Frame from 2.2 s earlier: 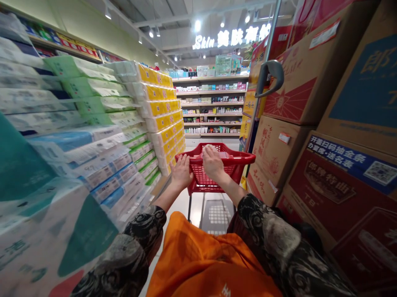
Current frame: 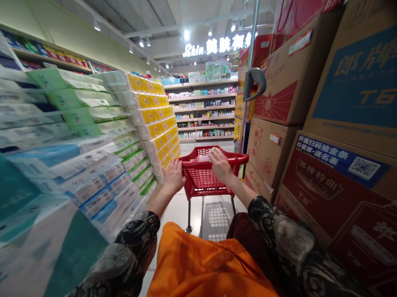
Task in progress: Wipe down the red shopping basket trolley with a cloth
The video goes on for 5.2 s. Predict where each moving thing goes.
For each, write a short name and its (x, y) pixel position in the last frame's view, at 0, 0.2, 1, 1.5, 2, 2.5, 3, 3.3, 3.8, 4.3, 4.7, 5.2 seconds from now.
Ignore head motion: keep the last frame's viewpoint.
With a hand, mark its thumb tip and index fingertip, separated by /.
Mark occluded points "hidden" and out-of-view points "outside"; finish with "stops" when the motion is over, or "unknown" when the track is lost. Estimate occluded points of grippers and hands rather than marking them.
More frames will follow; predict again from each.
red shopping basket trolley: (210, 171) (210, 171) (211, 169) (209, 170) (209, 171) (207, 175) (207, 175) (206, 173) (205, 173) (202, 172) (200, 173) (199, 177)
small white cloth: (212, 154) (218, 152) (200, 153) (201, 154) (198, 156) (211, 156) (213, 156) (183, 160) (191, 163) (192, 163) (203, 164) (209, 165)
left hand: (183, 175)/(182, 161) (192, 173)/(189, 157) (204, 158)/(201, 150) (205, 156)/(204, 151) (202, 158)/(202, 152) (211, 160)/(212, 153) (212, 160)/(213, 153) (184, 160)/(183, 157) (193, 165)/(191, 161) (193, 166)/(194, 159) (204, 165)/(206, 159) (210, 167)/(212, 161)
right hand: (214, 162)/(206, 154) (219, 162)/(214, 151) (227, 160)/(224, 155) (228, 160)/(226, 153) (228, 161)/(227, 152) (221, 162)/(219, 153) (216, 165)/(214, 156) (217, 165)/(215, 158) (224, 161)/(222, 155) (213, 166)/(210, 161) (223, 164)/(219, 160) (220, 169)/(218, 162)

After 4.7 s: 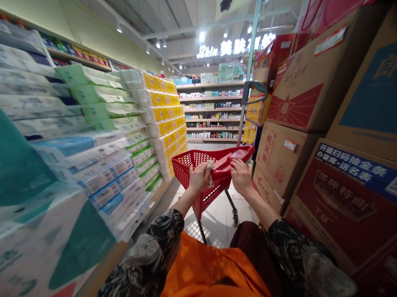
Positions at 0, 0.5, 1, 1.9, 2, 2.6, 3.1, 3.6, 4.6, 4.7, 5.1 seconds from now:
red shopping basket trolley: (208, 175) (205, 179) (204, 178) (204, 179) (205, 179) (212, 182) (213, 181) (211, 180) (208, 180) stops
small white cloth: (211, 166) (217, 168) (218, 169) (203, 175) (208, 173) (205, 177) (191, 179) (205, 177) (238, 171) (238, 171) (204, 176)
left hand: (212, 168)/(215, 162) (218, 170)/(220, 164) (216, 170)/(218, 166) (203, 178)/(205, 170) (206, 178)/(208, 170) (201, 183)/(203, 175) (186, 184)/(190, 177) (201, 181)/(204, 175) (233, 177)/(235, 169) (233, 177)/(236, 169) (202, 179)/(205, 173)
right hand: (232, 168)/(228, 163) (229, 173)/(227, 165) (235, 172)/(231, 169) (229, 179)/(227, 169) (227, 179)/(225, 169) (233, 183)/(230, 173) (233, 184)/(229, 174) (226, 184)/(222, 174) (241, 178)/(239, 167) stops

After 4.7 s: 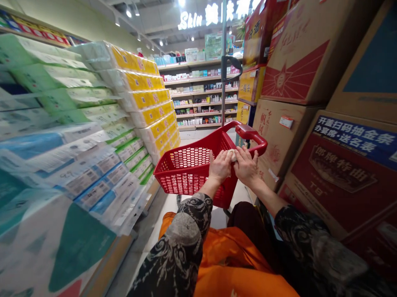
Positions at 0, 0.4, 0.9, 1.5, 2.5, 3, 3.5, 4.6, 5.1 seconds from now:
small white cloth: (233, 155) (198, 164) (199, 163) (168, 184) (160, 182) (166, 180) (169, 175) (196, 174) (208, 179)
left hand: (228, 162)/(230, 153) (196, 168)/(198, 161) (197, 168)/(199, 160) (162, 180)/(174, 176) (160, 199)/(158, 189) (162, 202)/(158, 188) (166, 199)/(165, 184) (190, 193)/(188, 178) (200, 190)/(199, 176)
right hand: (237, 162)/(234, 151) (236, 162)/(232, 151) (232, 163)/(227, 152) (166, 192)/(164, 177) (163, 191)/(157, 189) (167, 188)/(160, 185) (174, 185)/(165, 181) (199, 183)/(191, 177) (210, 185)/(203, 179)

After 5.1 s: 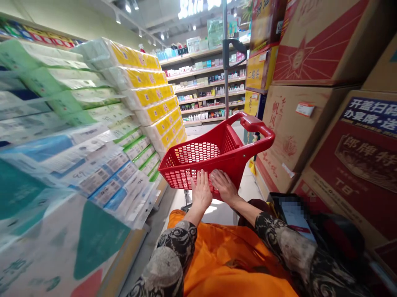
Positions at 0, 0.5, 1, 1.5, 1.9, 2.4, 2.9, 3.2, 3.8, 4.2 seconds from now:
small white cloth: (215, 176) (223, 180) (232, 173) (217, 161) (207, 158) (200, 172) (195, 179) (178, 170) (172, 168) (185, 170)
left hand: (206, 187)/(205, 172) (215, 188)/(215, 172) (222, 185)/(222, 168) (210, 179)/(209, 164) (201, 179)/(198, 165) (191, 184)/(188, 170) (183, 187)/(180, 174) (177, 187)/(173, 174) (170, 184)/(166, 172) (180, 180)/(177, 166)
right hand: (217, 182)/(209, 176) (227, 187)/(219, 180) (235, 181)/(228, 173) (220, 170)/(212, 162) (211, 170)/(203, 162) (202, 180)/(195, 174) (197, 186)/(189, 182) (182, 176)/(174, 172) (175, 177)/(168, 172) (190, 177)/(182, 172)

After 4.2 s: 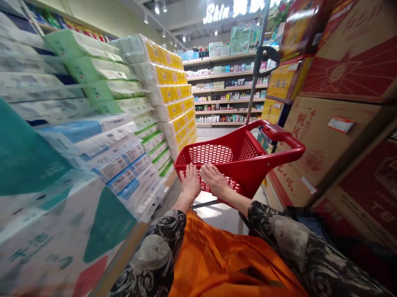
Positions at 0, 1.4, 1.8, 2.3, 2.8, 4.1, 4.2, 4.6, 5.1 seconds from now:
red shopping basket trolley: (228, 161) (228, 162) (228, 160) (227, 161) (228, 157) (219, 156) (218, 155) (213, 156) (214, 159)
small white cloth: (203, 171) (245, 158) (223, 169) (221, 180) (234, 180) (201, 181) (202, 183) (202, 187) (201, 186)
left hand: (196, 180)/(194, 166) (208, 188)/(207, 171) (212, 193)/(211, 175) (217, 198)/(215, 180) (218, 197)/(219, 179) (197, 202)/(193, 185) (197, 204)/(192, 186) (198, 204)/(193, 184) (203, 188)/(204, 183)
right hand: (207, 179)/(200, 172) (249, 164)/(241, 157) (227, 173)/(220, 168) (225, 183)/(219, 180) (235, 183)/(229, 181) (207, 187)/(199, 183) (205, 189)/(197, 185) (209, 192)/(200, 188) (210, 188)/(201, 176)

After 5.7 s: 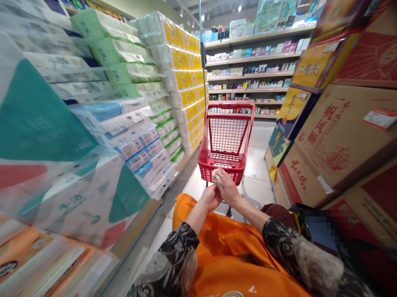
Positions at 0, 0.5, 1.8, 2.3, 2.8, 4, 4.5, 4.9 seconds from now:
small white cloth: (216, 177) (200, 171) (209, 171) (216, 173) (220, 180) (217, 169) (202, 166) (204, 174)
left hand: (220, 182)/(222, 183) (197, 182)/(196, 172) (208, 192)/(205, 176) (210, 193)/(208, 177) (225, 185)/(225, 180) (211, 190)/(210, 176) (204, 189)/(202, 175) (199, 191)/(198, 177)
right hand: (219, 184)/(214, 172) (202, 176)/(194, 173) (213, 178)/(205, 174) (220, 181)/(212, 176) (224, 183)/(220, 173) (221, 176)/(212, 171) (206, 174)/(198, 170) (208, 180)/(201, 177)

